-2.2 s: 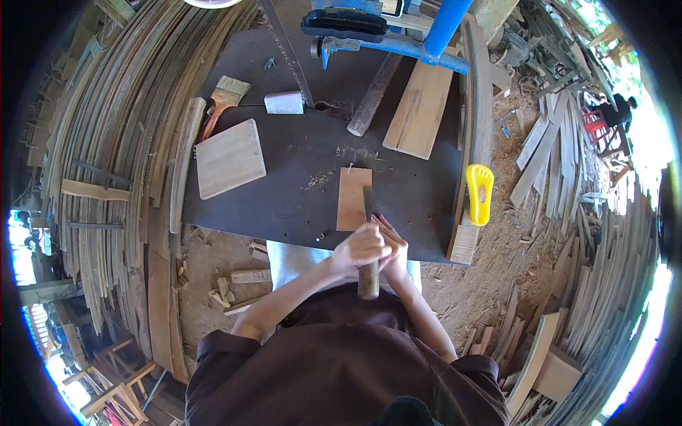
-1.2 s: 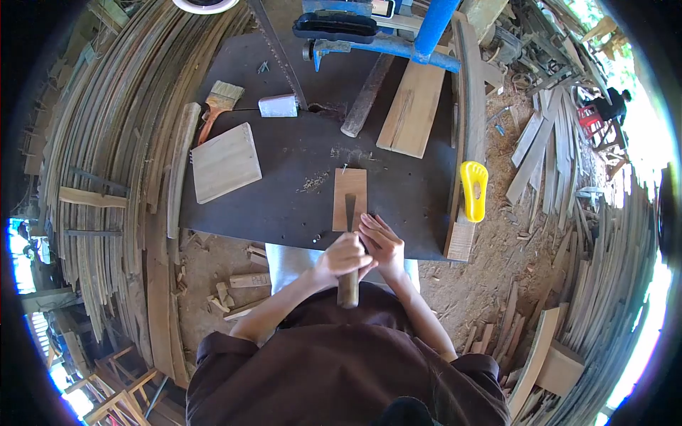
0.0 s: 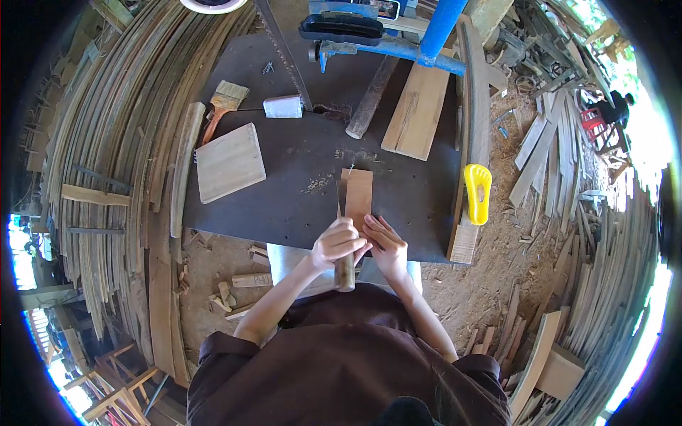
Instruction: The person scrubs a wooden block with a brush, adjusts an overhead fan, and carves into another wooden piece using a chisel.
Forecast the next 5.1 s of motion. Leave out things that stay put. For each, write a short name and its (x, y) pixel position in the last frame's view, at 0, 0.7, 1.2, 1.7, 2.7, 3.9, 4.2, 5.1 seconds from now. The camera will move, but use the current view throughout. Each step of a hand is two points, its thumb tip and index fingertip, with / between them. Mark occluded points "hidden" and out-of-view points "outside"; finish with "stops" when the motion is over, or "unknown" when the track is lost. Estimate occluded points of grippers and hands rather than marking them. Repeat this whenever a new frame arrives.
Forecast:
wooden-handled chisel: (343, 232) (343, 236) (342, 219) (345, 220) (357, 220) (352, 248) (345, 261) (353, 229)
left hand: (371, 245)/(364, 244) (370, 248)/(364, 248) (369, 228)/(363, 227) (373, 231)/(369, 229) (383, 232)/(377, 231) (375, 268)/(369, 265) (370, 282)/(363, 278) (379, 244)/(373, 242)

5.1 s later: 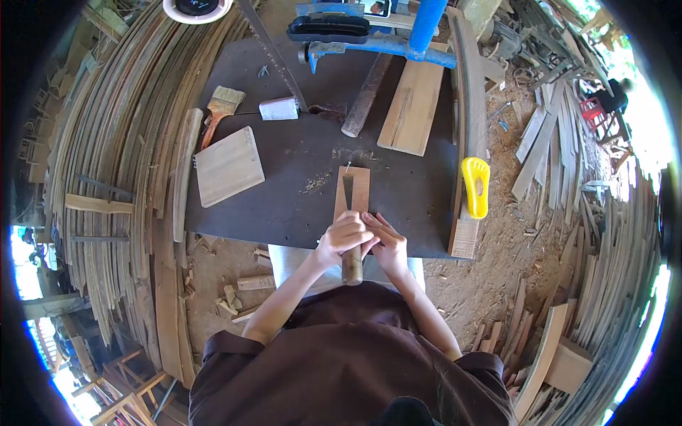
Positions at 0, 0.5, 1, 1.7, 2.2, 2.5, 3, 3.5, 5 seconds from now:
wooden-handled chisel: (351, 227) (338, 243) (339, 258) (342, 248) (343, 254) (354, 234) (357, 251) (360, 254) (354, 221)
left hand: (377, 241)/(371, 239) (365, 256)/(359, 257) (364, 279)/(357, 276) (368, 262)/(363, 261) (369, 272)/(363, 269) (379, 248)/(372, 247) (381, 267)/(376, 266) (385, 273)/(379, 271) (383, 234)/(376, 231)

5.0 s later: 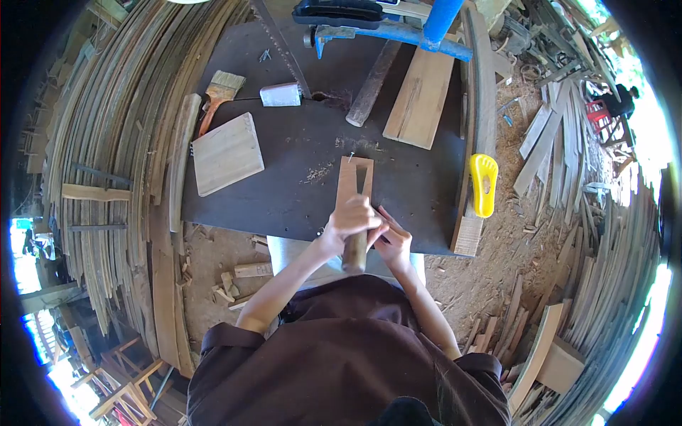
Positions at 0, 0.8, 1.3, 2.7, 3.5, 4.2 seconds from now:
wooden-handled chisel: (358, 216) (347, 251) (343, 253) (342, 257) (348, 260) (359, 259)
left hand: (387, 230)/(381, 227) (374, 272)/(367, 270) (369, 273)/(362, 271) (369, 277)/(362, 274) (375, 280)/(369, 277) (384, 279)/(377, 278)

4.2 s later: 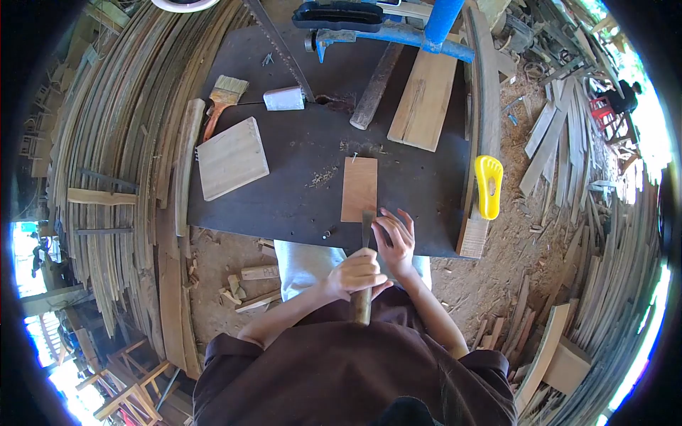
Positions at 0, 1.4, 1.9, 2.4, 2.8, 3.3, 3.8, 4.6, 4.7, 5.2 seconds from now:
wooden-handled chisel: (364, 263) (373, 227) (377, 235) (368, 243) (383, 263) (389, 256) (387, 252) (385, 260) (382, 248) (382, 265)
small reddish rectangular wood piece: (359, 190) (361, 188) (364, 193) (370, 206) (371, 201) (367, 199) stops
left hand: (389, 283)/(382, 281) (390, 249)/(391, 217) (357, 216)/(353, 165) (356, 231)/(342, 182) (362, 224)/(348, 189) (361, 225)/(347, 191) (361, 225)/(330, 178) stops
right hand: (374, 225)/(378, 219) (354, 266)/(351, 257) (356, 276)/(353, 266) (348, 287)/(358, 287) (370, 315)/(383, 315) (396, 294)/(403, 306) (394, 293)/(405, 306) (393, 298)/(405, 312) (392, 288)/(404, 303) (393, 303)/(405, 316)

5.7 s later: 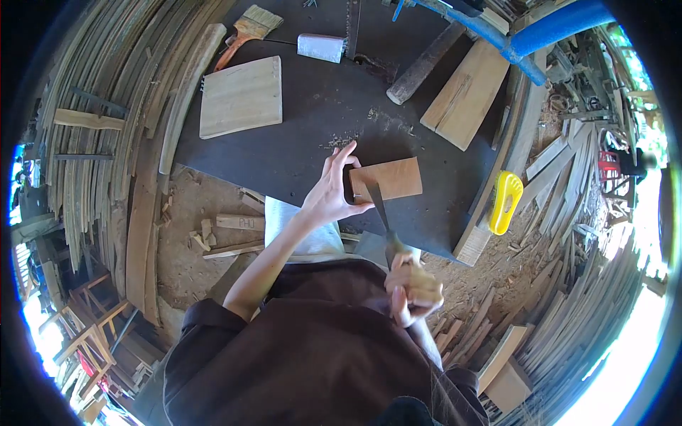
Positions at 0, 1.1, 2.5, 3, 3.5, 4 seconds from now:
wooden-handled chisel: (392, 242) (403, 234) (416, 240) (407, 249) stops
left hand: (369, 204)/(351, 143) (373, 207)/(348, 142) (372, 206)/(347, 142) (338, 46)/outside unknown
right hand: (395, 285)/(403, 301) (399, 268)/(406, 287) (416, 263)/(422, 286) (401, 276)/(408, 296) (401, 275)/(403, 293) (400, 275)/(402, 293)

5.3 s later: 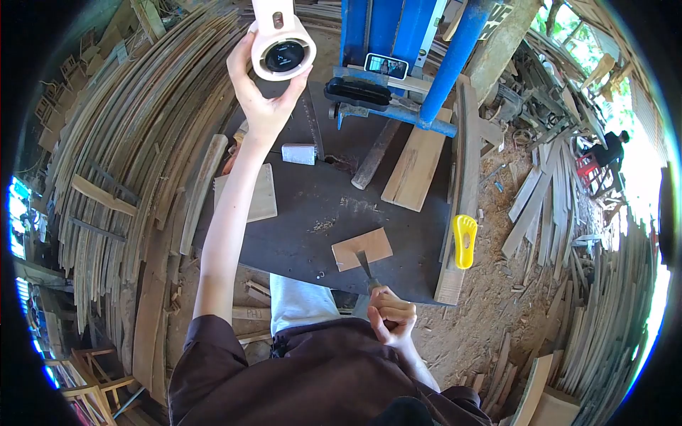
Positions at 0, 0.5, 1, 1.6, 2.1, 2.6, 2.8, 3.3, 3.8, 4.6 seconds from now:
left hand: (309, 70)/(245, 38) (305, 67)/(248, 36) (306, 68)/(250, 38) (314, 73)/(253, 37) (312, 70)/(247, 36) (301, 66)/(231, 36) stops

